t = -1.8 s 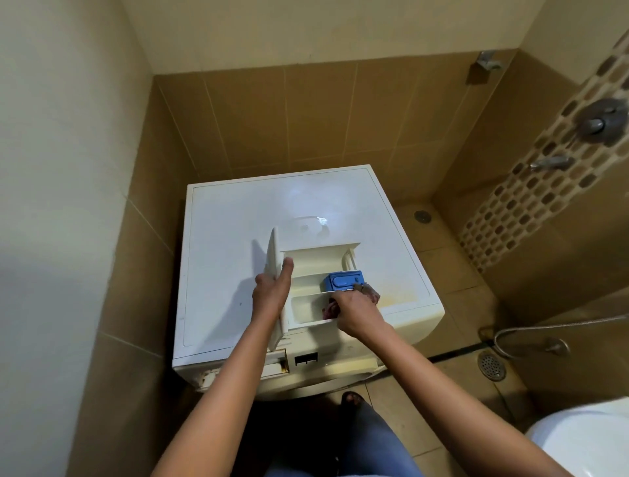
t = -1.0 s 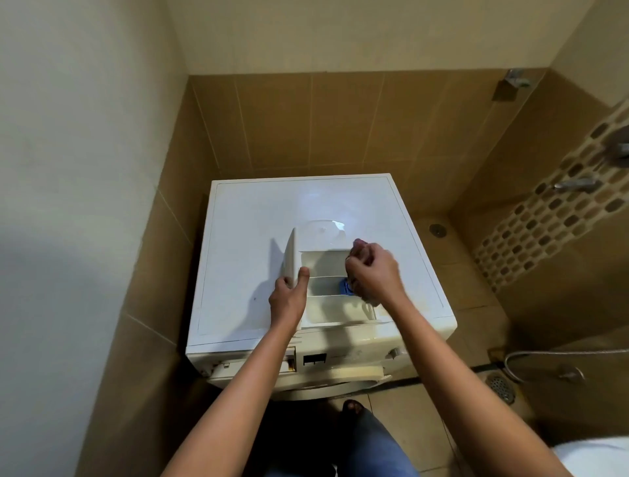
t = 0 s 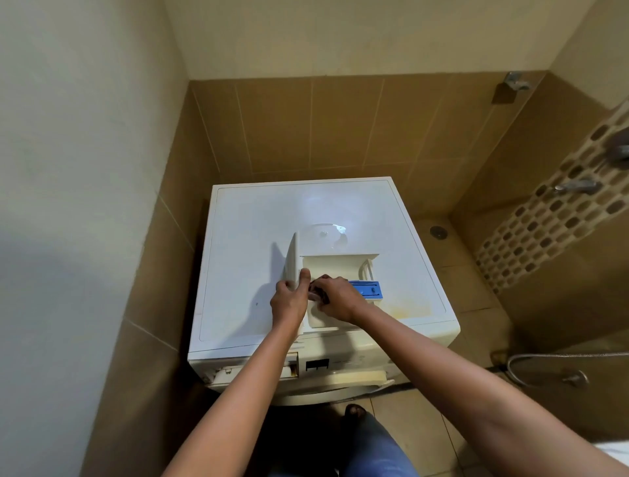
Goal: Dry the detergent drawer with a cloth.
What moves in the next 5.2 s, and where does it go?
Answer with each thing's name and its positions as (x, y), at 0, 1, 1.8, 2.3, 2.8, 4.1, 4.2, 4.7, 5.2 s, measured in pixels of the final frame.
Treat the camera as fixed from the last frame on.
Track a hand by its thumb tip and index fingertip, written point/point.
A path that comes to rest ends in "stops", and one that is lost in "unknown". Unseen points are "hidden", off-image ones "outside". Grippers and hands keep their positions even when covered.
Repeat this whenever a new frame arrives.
white detergent drawer: (330, 285) (317, 252) (327, 253) (326, 252) (315, 250) (326, 251) (328, 248) (337, 249) (335, 243)
red checked cloth: (317, 292) (394, 237) (320, 200) (330, 199) (298, 215) (322, 229) (325, 218) (333, 198) (340, 250)
left hand: (304, 267)/(294, 284) (280, 229)/(290, 249) (286, 225)/(295, 245) (288, 222)/(302, 235) (261, 214)/(294, 214) (282, 222)/(312, 237) (284, 217)/(311, 235) (292, 218)/(304, 238) (295, 222)/(317, 238)
right hand: (322, 304)/(313, 294) (394, 232)/(395, 224) (315, 216)/(316, 200) (332, 200)/(332, 200) (279, 226)/(277, 209) (307, 248)/(300, 240) (305, 228)/(304, 228) (340, 189)/(335, 191) (306, 282)/(313, 250)

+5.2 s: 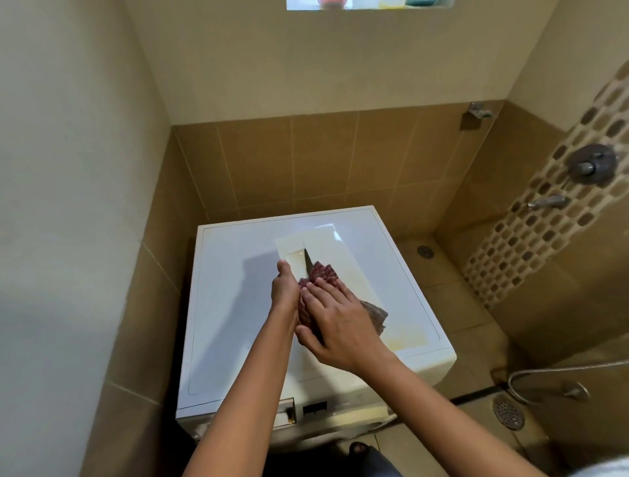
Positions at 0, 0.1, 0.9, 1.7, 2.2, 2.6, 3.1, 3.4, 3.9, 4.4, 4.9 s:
white detergent drawer: (324, 280) (325, 279) (307, 289) (317, 306) (293, 309) (271, 281) (280, 290) (272, 291) (254, 281) (274, 333) (326, 455)
red checked cloth: (329, 290) (323, 300) (323, 251) (362, 252) (294, 292) (289, 308) (328, 297) (326, 331) (357, 330) (346, 329) (346, 329)
left hand: (283, 262)/(306, 276) (280, 263)/(303, 276) (268, 244)/(286, 255) (310, 295)/(305, 293) (265, 269)/(282, 278) (239, 255)/(252, 263) (246, 261)/(259, 269) (238, 263)/(245, 268) (225, 255)/(238, 258) (208, 291)/(243, 284) (237, 432)/(279, 414)
right hand: (297, 326)/(303, 292) (304, 353)/(303, 303) (322, 254)/(322, 246) (348, 241)/(356, 234) (290, 309)/(283, 276) (292, 340)/(280, 321) (318, 276)/(313, 267) (316, 305)/(312, 296) (348, 303)/(347, 310) (377, 254)/(353, 284) (382, 397)/(372, 401)

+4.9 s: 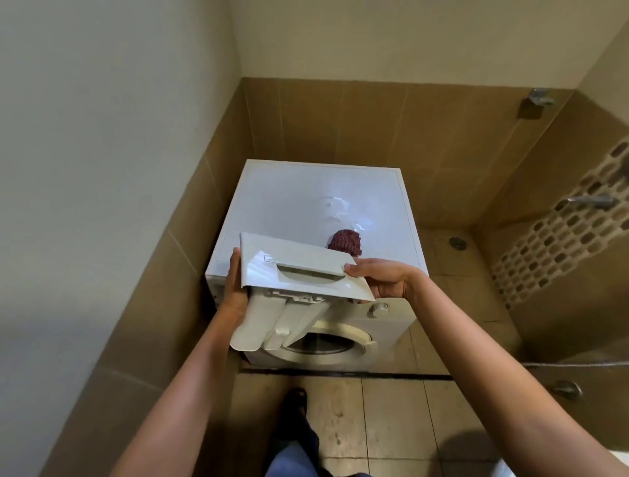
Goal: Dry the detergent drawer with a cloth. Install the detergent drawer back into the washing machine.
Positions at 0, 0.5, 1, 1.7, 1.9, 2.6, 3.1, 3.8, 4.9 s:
white detergent drawer: (295, 290) (284, 356) (248, 363) (233, 341) (233, 341) (231, 333) (239, 323) (243, 300) (248, 293)
left hand: (240, 249)/(269, 254) (227, 342)/(244, 345) (189, 384)/(194, 376) (178, 367)/(179, 363) (176, 365)/(176, 362) (178, 351)/(179, 348) (190, 343)/(192, 339) (214, 300)/(216, 300) (223, 288)/(223, 290)
right hand: (345, 269)/(339, 275) (329, 370)/(325, 338) (273, 407)/(278, 377) (257, 390)/(263, 369) (256, 391)/(262, 374) (252, 381)/(256, 365) (264, 364)/(266, 346) (277, 306)/(293, 284) (278, 297)/(291, 278)

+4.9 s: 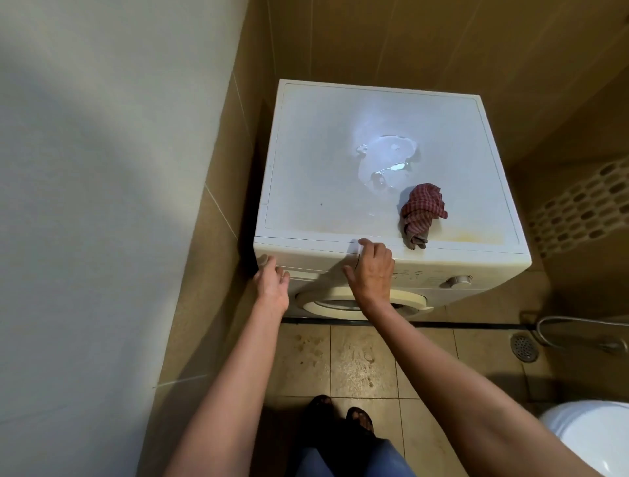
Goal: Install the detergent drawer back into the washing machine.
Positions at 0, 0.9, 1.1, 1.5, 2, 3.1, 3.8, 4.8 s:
white detergent drawer: (310, 263) (310, 263) (309, 263) (305, 274) (305, 290) (302, 301) (304, 266) (318, 257)
left hand: (280, 257)/(277, 257) (302, 247)/(299, 256) (302, 246)/(298, 254) (296, 267)/(295, 273) (283, 292)/(287, 302) (260, 318)/(283, 317) (247, 259)/(285, 263) (305, 268)/(313, 272)
right hand: (347, 268)/(363, 245) (326, 245)/(318, 264) (323, 243)/(319, 262) (324, 267)/(311, 281) (325, 297)/(314, 309) (323, 326)/(315, 326) (325, 272)/(316, 275) (336, 260)/(334, 267)

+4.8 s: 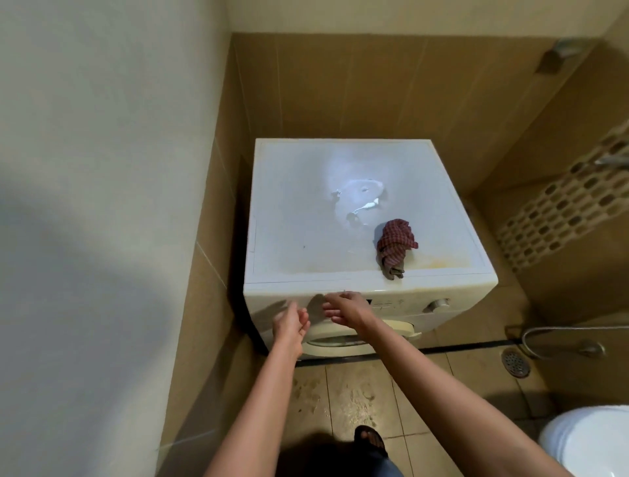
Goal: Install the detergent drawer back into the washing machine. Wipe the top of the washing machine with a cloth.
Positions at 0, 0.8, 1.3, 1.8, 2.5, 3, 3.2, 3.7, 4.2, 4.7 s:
red checked cloth: (395, 246) (397, 246) (415, 232) (435, 195) (438, 173) (424, 229) (417, 229) (412, 228) (479, 198) outside
left hand: (297, 307)/(305, 310) (387, 250)/(382, 239) (409, 229)/(404, 226) (418, 200)/(415, 193) (412, 181)/(413, 172) (400, 226)/(401, 221) (390, 221)/(385, 211) (394, 237)/(372, 228) (448, 198)/(474, 213) outside
right hand: (325, 295)/(324, 302) (410, 250)/(413, 233) (423, 203)/(424, 203) (449, 161)/(442, 170) (471, 174)/(470, 170) (461, 228)/(459, 225) (447, 218)/(449, 216) (437, 227)/(446, 225) (483, 213)/(495, 207) outside

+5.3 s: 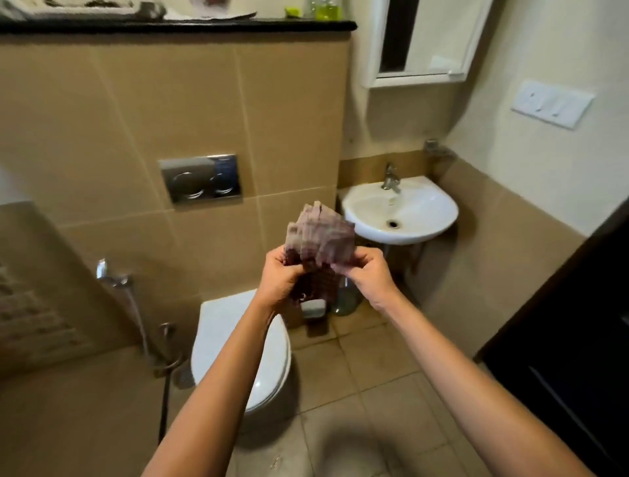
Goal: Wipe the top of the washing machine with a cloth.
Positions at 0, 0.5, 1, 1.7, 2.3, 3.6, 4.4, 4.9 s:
red checked cloth: (318, 251) (428, 217) (453, 181) (458, 142) (441, 147) hidden hidden hidden
left hand: (318, 267)/(317, 253) (421, 205)/(430, 199) (449, 177)/(446, 176) (433, 163)/(431, 164) (421, 167)/(420, 167) (226, 157)/(227, 155) (131, 75)/(126, 72) (114, 96)/(109, 94)
right hand: (331, 267)/(325, 254) (453, 211)/(439, 200) (475, 163)/(462, 166) (461, 140)/(458, 139) (451, 146)/(453, 144) (262, 109)/(252, 101) outside outside

